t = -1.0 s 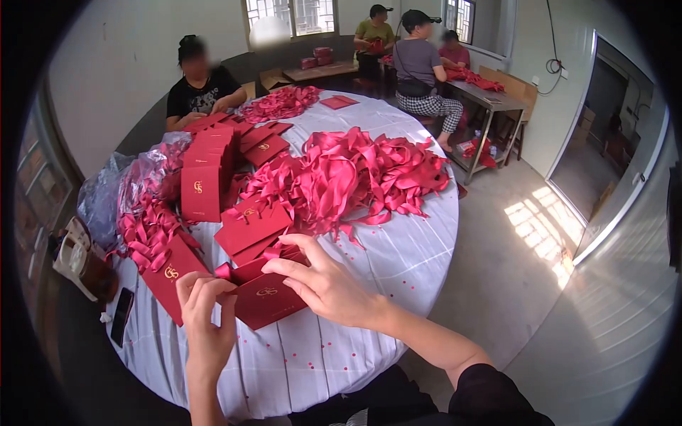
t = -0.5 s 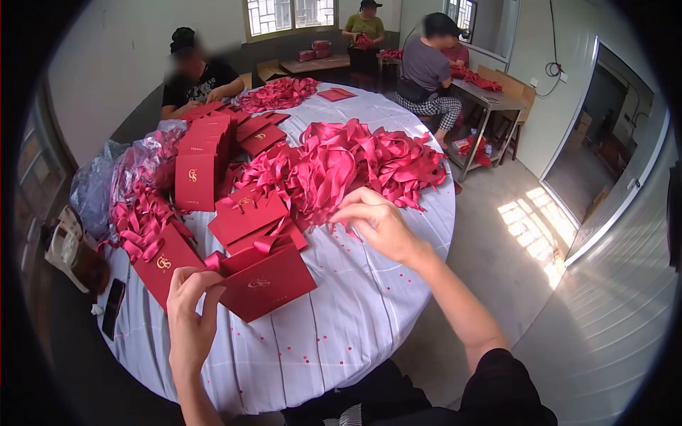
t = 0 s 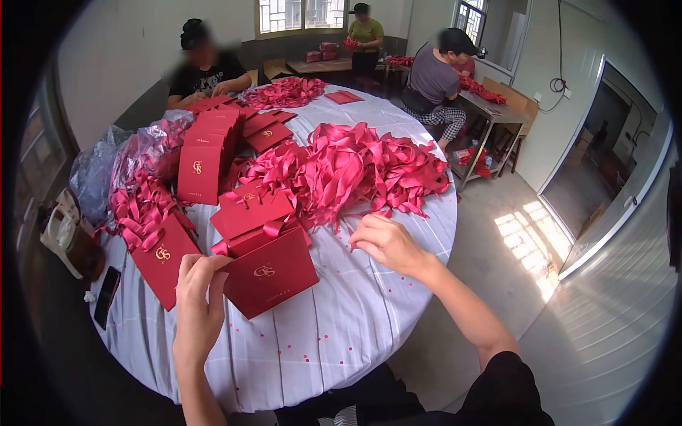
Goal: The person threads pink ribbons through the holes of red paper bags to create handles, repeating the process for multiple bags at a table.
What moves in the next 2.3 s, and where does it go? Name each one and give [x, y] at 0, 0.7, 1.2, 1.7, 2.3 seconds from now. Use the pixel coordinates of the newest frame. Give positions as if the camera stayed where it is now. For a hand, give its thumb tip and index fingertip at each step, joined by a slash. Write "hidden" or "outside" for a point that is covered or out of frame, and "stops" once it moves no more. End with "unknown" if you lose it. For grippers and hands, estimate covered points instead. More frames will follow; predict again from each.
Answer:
red paper bag with gold logo: [269, 275] [262, 276] [266, 277] [285, 259] [290, 282]
pink ribbon: [348, 234] [246, 273] [246, 281] [323, 254] [346, 252]
left hand: [222, 277]/[225, 265] [220, 276]/[225, 261] [233, 285]/[230, 267] [241, 301]/[246, 277] [253, 302]/[260, 284]
right hand: [360, 248]/[356, 242] [248, 278]/[253, 278] [248, 286]/[257, 288] [259, 293]/[268, 297] [267, 297]/[278, 273]

